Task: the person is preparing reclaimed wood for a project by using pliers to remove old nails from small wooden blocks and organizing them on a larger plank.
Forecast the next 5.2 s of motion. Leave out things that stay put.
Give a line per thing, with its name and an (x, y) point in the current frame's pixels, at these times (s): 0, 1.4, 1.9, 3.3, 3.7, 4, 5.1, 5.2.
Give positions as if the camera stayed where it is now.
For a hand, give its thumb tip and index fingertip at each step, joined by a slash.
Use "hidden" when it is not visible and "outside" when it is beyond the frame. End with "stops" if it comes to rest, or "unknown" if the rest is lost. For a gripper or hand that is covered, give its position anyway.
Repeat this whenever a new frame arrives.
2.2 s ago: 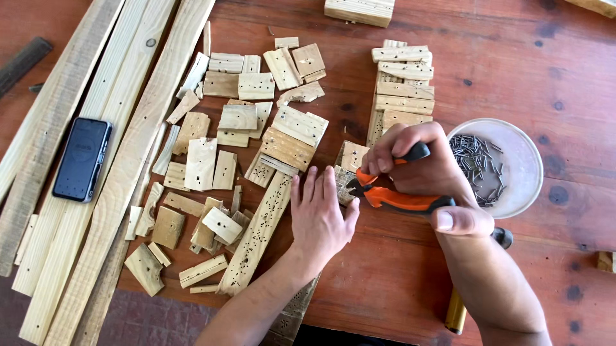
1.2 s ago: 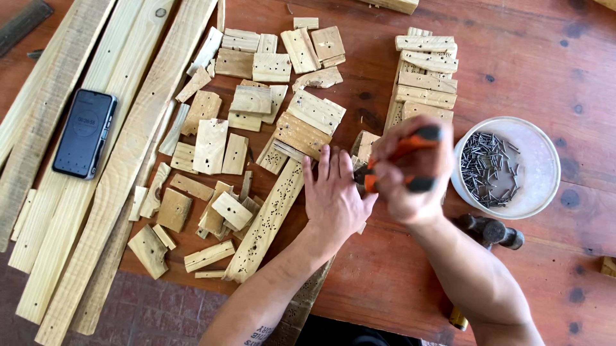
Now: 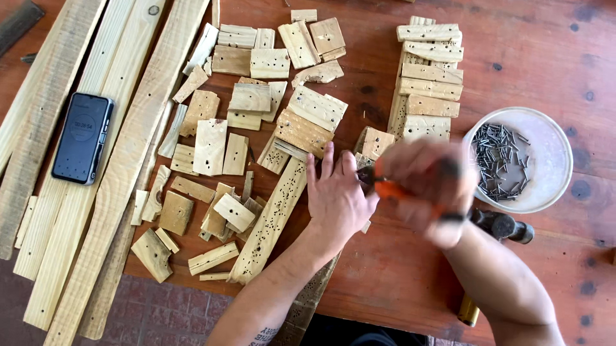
orange-handled pliers: (399, 185) hidden (425, 183) (397, 172) (396, 163) (401, 179) (398, 164) (390, 157)
left hand: (373, 189)/(348, 154) (384, 178)/(349, 154) (383, 187)/(350, 153) (405, 207)/(385, 173) (390, 192)/(371, 148) (383, 186)/(353, 137) (388, 184)/(349, 150) (386, 188)/(349, 151)

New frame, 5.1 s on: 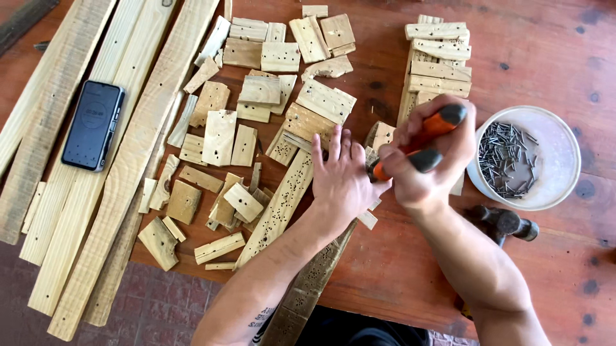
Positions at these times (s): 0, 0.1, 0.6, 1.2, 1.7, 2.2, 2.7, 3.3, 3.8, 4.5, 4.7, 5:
orange-handled pliers: (409, 152) (402, 144) (421, 164) (402, 121) (410, 157) (415, 132) (538, 165) (611, 166) (606, 173) (437, 153) (424, 155) (424, 151)
dark weathered plank with nail holes: (322, 258) (323, 256) (326, 255) (327, 250) (322, 258) (324, 251) (326, 249) (331, 242) (331, 241) stops
left hand: (395, 177)/(356, 143) (393, 181)/(355, 144) (391, 181)/(358, 146) (363, 172)/(364, 150) (372, 171)/(360, 142) (364, 179)/(354, 145) (392, 168)/(354, 156) (395, 170)/(356, 151) (397, 170)/(355, 147) (416, 194)/(372, 126) (431, 199)/(406, 119) (430, 193)/(412, 133)
right hand: (383, 140)/(423, 111) (371, 161)/(398, 127) (427, 207)/(393, 170) (367, 137)/(393, 101) (392, 182)/(387, 141) (383, 138)/(401, 108) outside (582, 177)/outside outside (496, 121)/(465, 93) (486, 128)/(457, 95) (523, 177)/(448, 107)

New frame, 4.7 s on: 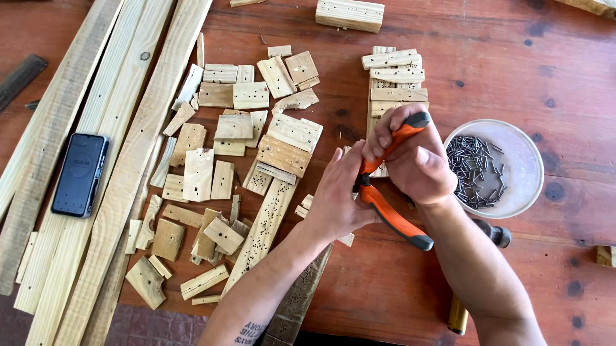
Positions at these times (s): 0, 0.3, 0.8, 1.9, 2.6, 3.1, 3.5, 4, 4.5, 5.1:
orange-handled pliers: (380, 181) (379, 177) (379, 174) (374, 182) (529, 164) (499, 181) (400, 158) (399, 129) (391, 127) (386, 146)
left hand: (397, 220)/(364, 147) (395, 214)/(372, 159) (363, 198)/(332, 150) (361, 195)/(333, 157) (365, 190)/(333, 157) (367, 191)/(332, 157) (399, 215)/(357, 137) (413, 167)/(404, 107) (407, 155)/(392, 110) (369, 188)/(340, 144)
right hand: (421, 157)/(398, 126) (458, 199)/(392, 137) (357, 176)/(389, 140) (369, 208)/(373, 155) (506, 178)/(546, 130) (599, 161)/(546, 124) (457, 112)/(425, 99) (450, 106)/(404, 95) (453, 143)/(399, 84) (383, 146)/(396, 114)

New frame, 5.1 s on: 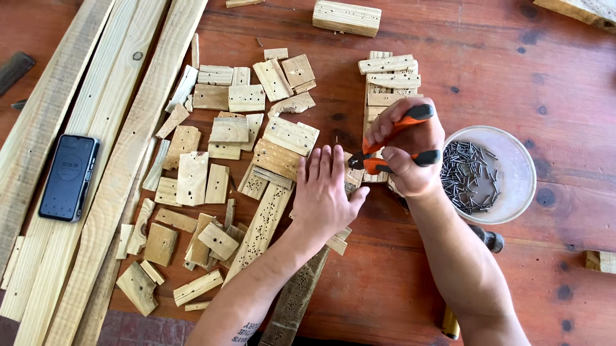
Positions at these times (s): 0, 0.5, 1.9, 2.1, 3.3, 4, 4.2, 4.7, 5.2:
orange-handled pliers: (385, 152) (393, 134) (519, 176) (521, 184) (408, 249) (406, 255) stops
dark weathered plank with nail holes: (308, 269) (310, 266) (314, 264) (319, 260) (312, 266) (304, 269) (312, 256) (326, 234) (336, 197)
left hand: (366, 192)/(337, 148) (363, 189)/(339, 149) (366, 187)/(341, 148) (367, 187)/(341, 147) (307, 247)/(298, 215) (299, 305)/(286, 264) (311, 287)/(294, 251) (317, 267)/(310, 240) (328, 254)/(322, 222)
right hand: (382, 153)/(394, 120) (394, 116)/(410, 90) (569, 204)/(542, 149) outside/(547, 155) (383, 322)/(389, 310) (327, 313)/(327, 265) (327, 298)/(330, 252) (332, 298)/(336, 260) (334, 264)/(343, 231)

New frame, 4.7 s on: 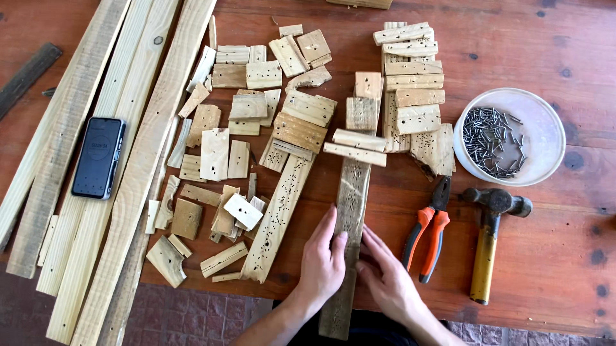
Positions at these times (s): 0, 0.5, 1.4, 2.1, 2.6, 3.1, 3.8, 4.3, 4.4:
dark weathered plank with nail holes: (351, 202) (360, 162) (365, 104) (364, 113) (361, 122) stops
pale holey plank with blocks on its end: (287, 190) (287, 190) (287, 190) (300, 192) (308, 215) (309, 217) (329, 222) (335, 231) (349, 242)
small whitish block with two holes: (244, 211) (244, 211) (244, 211) (244, 211) (244, 211) (244, 211) (242, 199) (248, 196) (248, 196)
left hand: (344, 234)/(335, 208) (355, 219)/(347, 188) (358, 169)/(356, 141) (306, 218)/(292, 187) (309, 251)/(298, 226) (281, 287)/(278, 255) (274, 230)/(268, 210) (298, 245)/(283, 212) (306, 257)/(293, 220)
right hand: (359, 265)/(361, 229) (360, 231)/(368, 196) (366, 170)/(370, 141) (350, 206)/(354, 181) (329, 256)/(327, 243) (292, 286)/(286, 256) (327, 264)/(328, 245) (338, 270)/(343, 255) (351, 285)/(359, 269)

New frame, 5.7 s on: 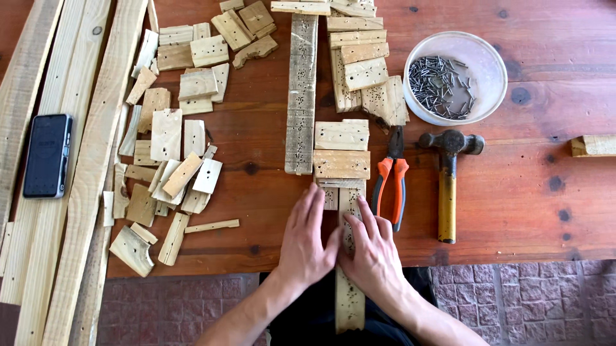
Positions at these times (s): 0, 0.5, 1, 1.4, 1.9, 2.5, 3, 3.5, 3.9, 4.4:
orange-handled pliers: (392, 175) (392, 175) (391, 168) (439, 176) (408, 165) (406, 172) (403, 179) (402, 175) (403, 165) (411, 169)
pale holey plank with blocks on its end: (349, 216) (356, 211) (356, 212) (356, 213) (354, 214) (356, 222) stops
left hand: (338, 226)/(321, 189) (340, 215)/(329, 184) (359, 186)/(357, 174) (363, 180)/(359, 175) (359, 184)/(358, 171) (387, 199)/(365, 166) (390, 195)/(376, 169) (367, 185)/(361, 147) (365, 188)/(364, 149) (365, 191)/(362, 149)
right hand: (345, 244)/(345, 214) (377, 227)/(361, 213) (413, 199)/(375, 193) (415, 206)/(440, 148) (473, 158)/(413, 141) (473, 179)/(409, 154) (452, 187)/(417, 138) (394, 188)/(419, 158) (398, 177)/(415, 147) (407, 173)/(435, 143)

